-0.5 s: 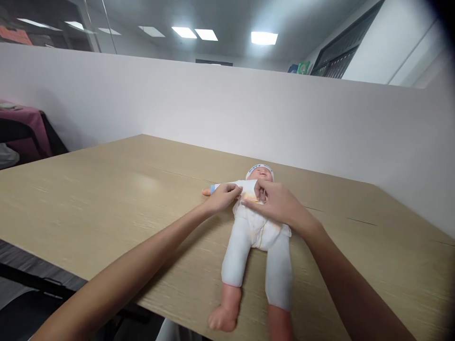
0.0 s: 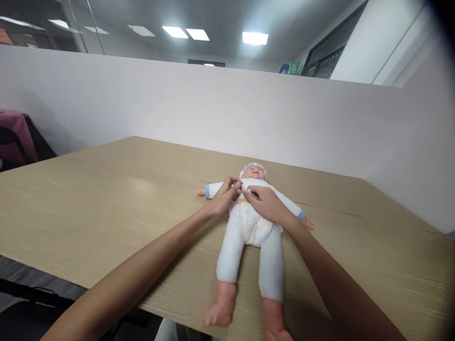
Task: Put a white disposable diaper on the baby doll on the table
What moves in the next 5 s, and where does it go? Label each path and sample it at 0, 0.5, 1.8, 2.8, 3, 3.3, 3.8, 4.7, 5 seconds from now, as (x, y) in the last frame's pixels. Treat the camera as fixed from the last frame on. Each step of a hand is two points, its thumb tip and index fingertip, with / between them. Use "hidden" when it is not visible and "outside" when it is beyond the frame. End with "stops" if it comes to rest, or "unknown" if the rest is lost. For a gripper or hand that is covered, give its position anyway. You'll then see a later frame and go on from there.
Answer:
left hand: (242, 183)/(241, 186) (242, 192)/(238, 194) (241, 231)/(246, 243) (253, 247)/(239, 243) (247, 241)/(238, 241) (245, 236)/(242, 236) (244, 235)/(239, 236) (245, 230)/(234, 216) (246, 231)/(235, 221)
right hand: (244, 192)/(254, 203) (247, 196)/(259, 199) (277, 222)/(268, 203) (263, 253)/(262, 251) (262, 253)/(260, 248) (262, 249)/(258, 244) (259, 250)/(262, 247) (262, 240)/(271, 234) (263, 240)/(268, 237)

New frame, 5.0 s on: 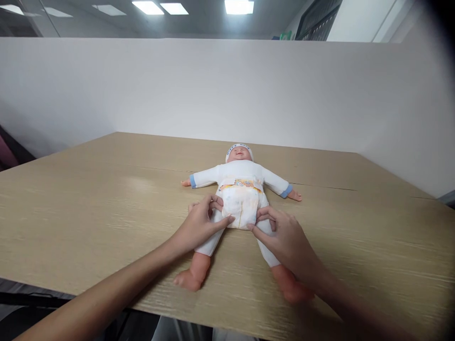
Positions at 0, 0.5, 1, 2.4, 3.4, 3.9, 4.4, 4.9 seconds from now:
left hand: (233, 218)/(222, 208) (234, 215)/(231, 214) (231, 209)/(232, 209) (228, 203)/(230, 210) (218, 196)/(214, 211) (219, 195)/(213, 211) (218, 196)/(215, 209) (222, 202)/(220, 209)
right hand: (252, 224)/(258, 221) (251, 226)/(252, 222) (253, 222)/(253, 217) (255, 211)/(258, 222) (263, 205)/(265, 217) (266, 203)/(270, 218) (265, 204)/(268, 217) (261, 208)/(264, 213)

